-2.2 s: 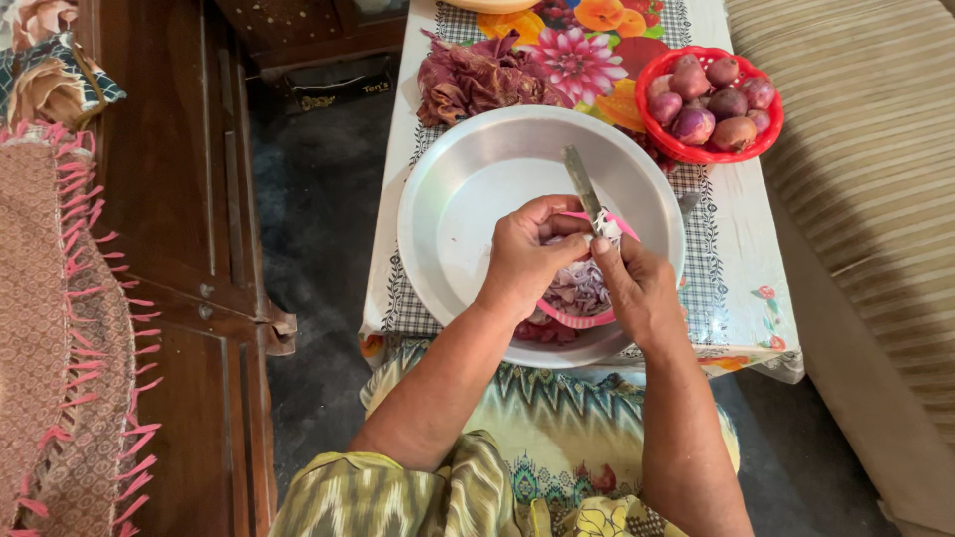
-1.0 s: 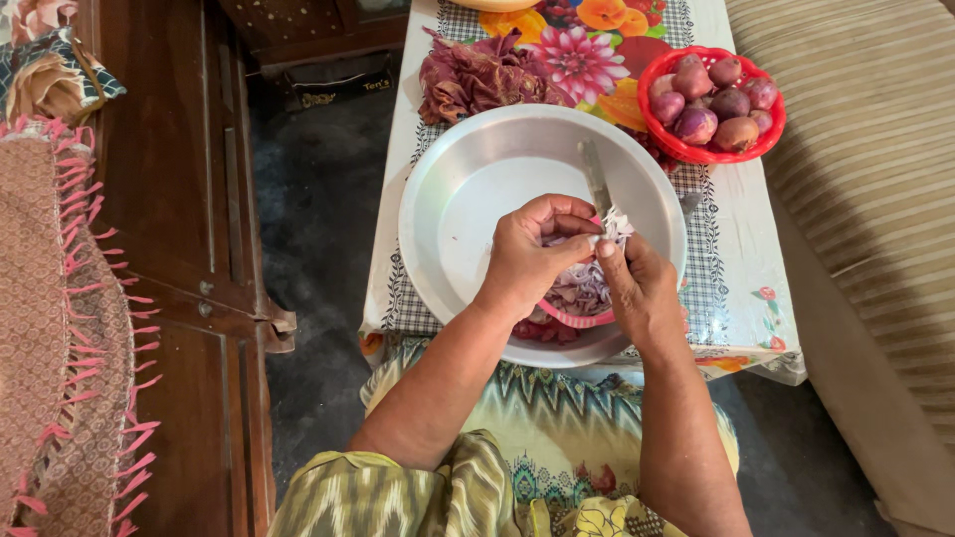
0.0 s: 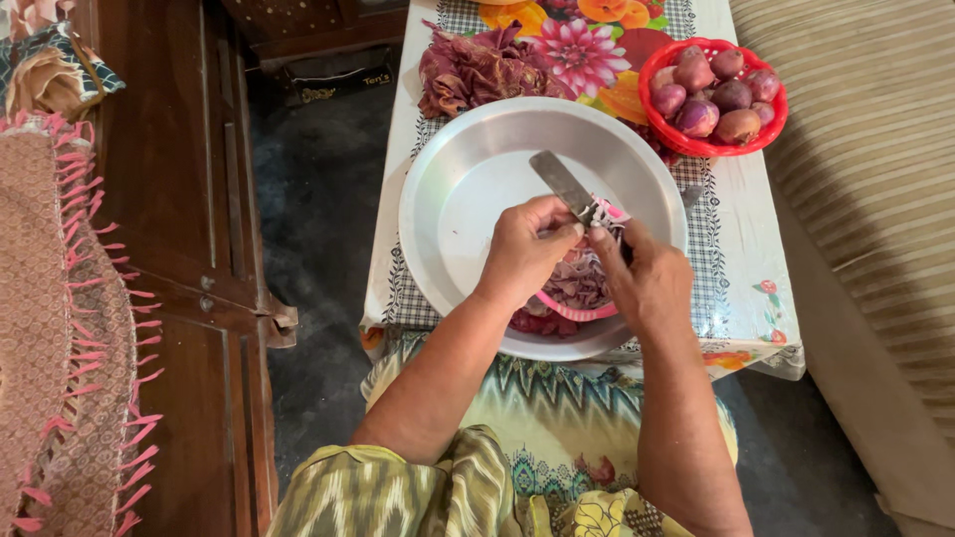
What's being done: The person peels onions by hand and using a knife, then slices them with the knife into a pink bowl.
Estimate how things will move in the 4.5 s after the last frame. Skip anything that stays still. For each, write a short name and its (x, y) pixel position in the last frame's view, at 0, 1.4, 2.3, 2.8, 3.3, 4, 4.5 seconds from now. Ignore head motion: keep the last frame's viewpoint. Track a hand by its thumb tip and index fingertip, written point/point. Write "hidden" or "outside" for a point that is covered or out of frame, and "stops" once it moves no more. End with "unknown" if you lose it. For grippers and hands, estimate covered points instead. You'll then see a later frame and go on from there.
kitchen knife with dark handle: (582, 204) (610, 219) (665, 203) (695, 209) (629, 203) (615, 203) (612, 206)
peeled red onion half: hidden hidden (617, 232) (633, 236) (585, 225) (596, 236) (593, 229)
left hand: (581, 227)/(589, 214) (570, 224)/(582, 220) (581, 211)/(588, 184) (590, 226)/(605, 210) stops
right hand: (595, 232)/(621, 239) (611, 253)/(622, 232) (624, 241)/(631, 224) (654, 238)/(644, 225) (646, 234)/(628, 239) (593, 256)/(628, 252) (603, 245)/(620, 250)

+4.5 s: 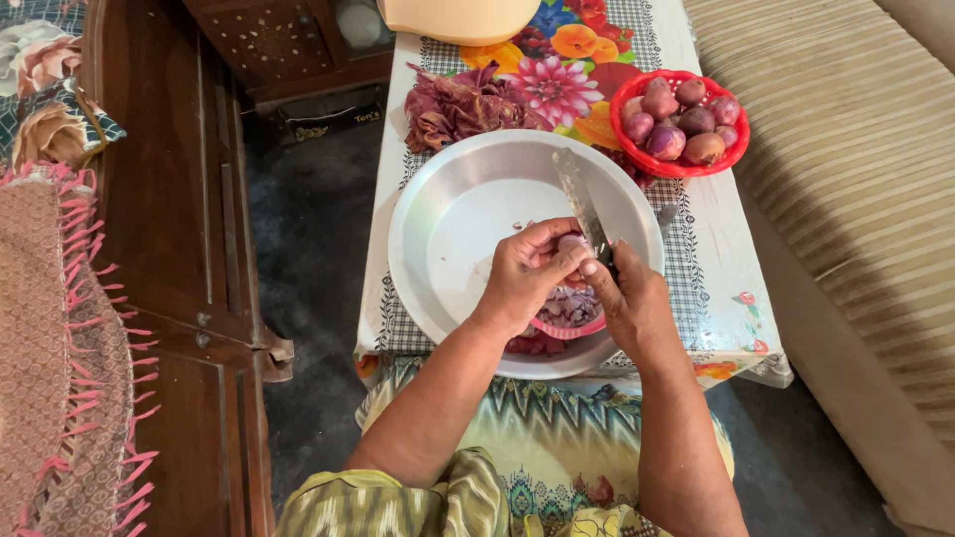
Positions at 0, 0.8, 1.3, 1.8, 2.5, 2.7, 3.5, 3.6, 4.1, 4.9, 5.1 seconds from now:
right hand: (584, 263)/(603, 268) (581, 271)/(610, 272) (580, 270)/(598, 272) (583, 264)/(597, 272) (568, 275)/(599, 271) (565, 276)/(600, 267) (580, 258)/(577, 269) (582, 254)/(565, 265) (567, 262)/(586, 272) (561, 276)/(590, 272) (567, 270)/(582, 263)

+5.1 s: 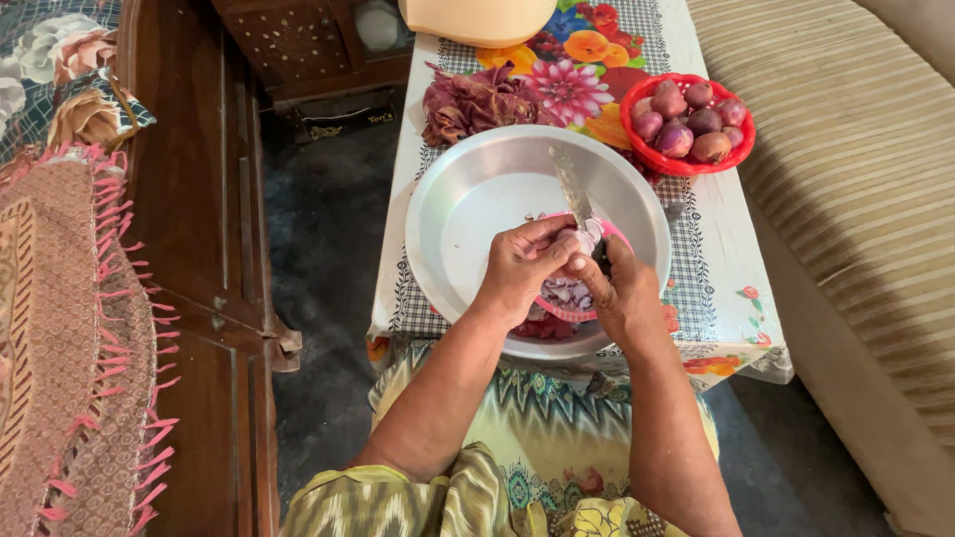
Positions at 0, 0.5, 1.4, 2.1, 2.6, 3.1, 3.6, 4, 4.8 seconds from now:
right hand: (574, 259)/(589, 254) (579, 251)/(580, 258) (558, 257)/(585, 249) (567, 254)/(579, 257) (586, 245)/(578, 275) (561, 259)/(600, 256) (561, 271)/(590, 275) (569, 261)/(590, 266) (563, 266)/(588, 263)

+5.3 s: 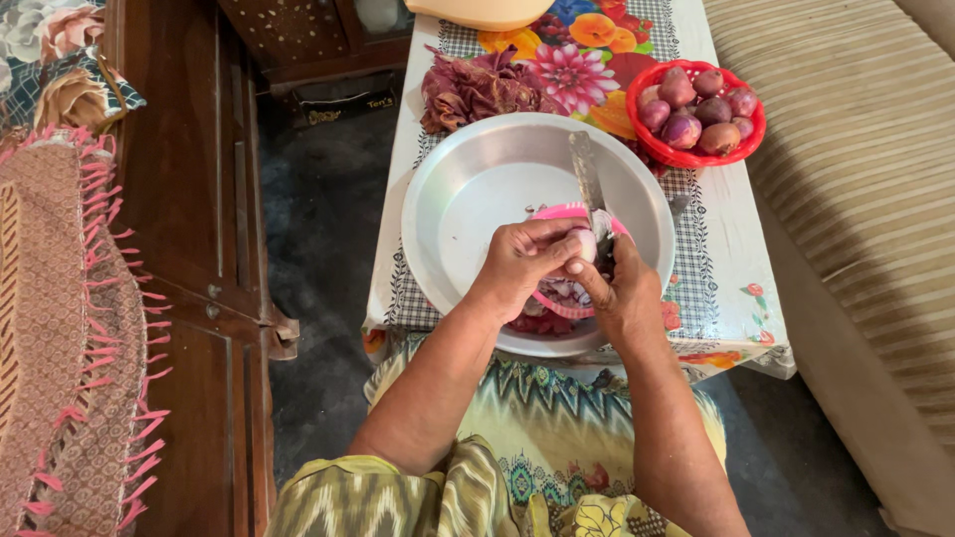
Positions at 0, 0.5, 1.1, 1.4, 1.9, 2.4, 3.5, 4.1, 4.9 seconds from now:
kitchen knife with dark handle: (594, 204) (586, 210) (585, 217) (590, 203) (595, 202) (582, 214) (593, 221) (582, 226) (581, 227)
right hand: (568, 262)/(601, 260) (579, 253)/(600, 261) (600, 246)/(590, 284) (566, 265)/(587, 262) (575, 260)/(600, 266) (584, 249)/(591, 255) (572, 265)/(613, 260) (577, 262)/(589, 251) (576, 267)/(606, 254)

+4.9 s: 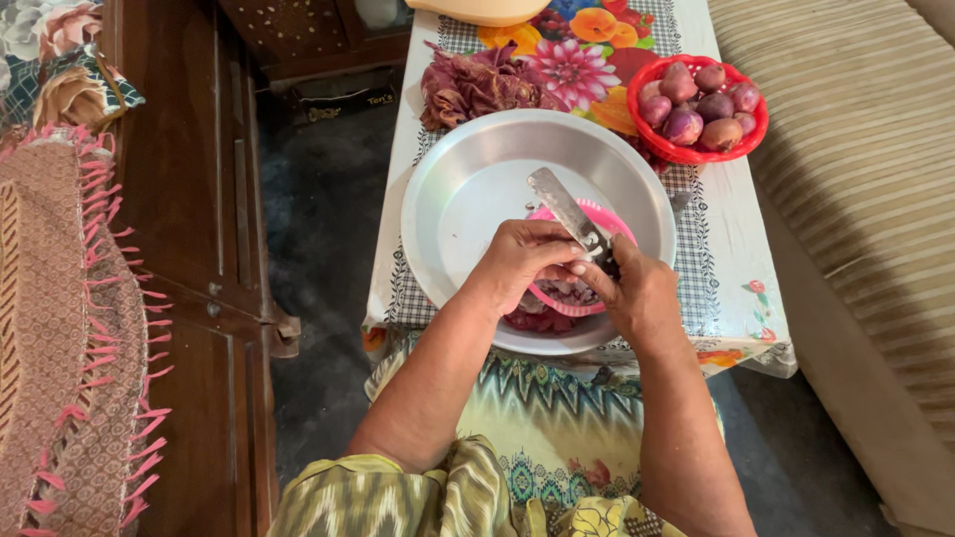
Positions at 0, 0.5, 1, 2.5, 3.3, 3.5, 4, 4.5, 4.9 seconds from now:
kitchen knife with dark handle: (580, 227) (583, 224) (577, 230) (595, 212) (578, 226) (577, 221) (599, 208) (588, 216) (583, 217)

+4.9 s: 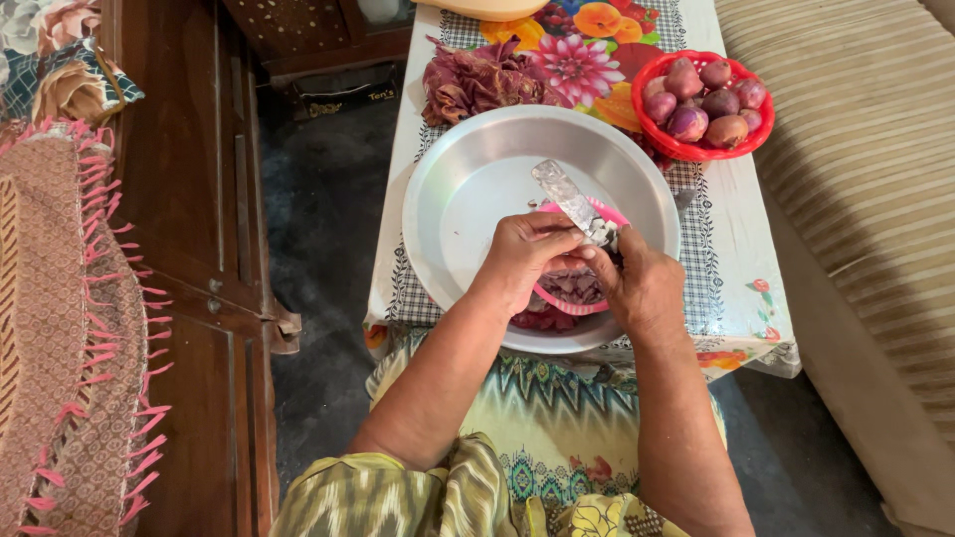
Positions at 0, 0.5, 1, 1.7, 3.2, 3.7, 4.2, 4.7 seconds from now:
kitchen knife with dark handle: (583, 215) (595, 206) (583, 217) (597, 206) (603, 201) (587, 214) (574, 219) (588, 208)
right hand: (582, 248)/(618, 252) (580, 254)/(615, 246) (577, 259)/(611, 248) (585, 251)/(611, 238) (612, 234)/(612, 252) (573, 262)/(609, 247) (575, 256)/(605, 248) (586, 247)/(605, 252)

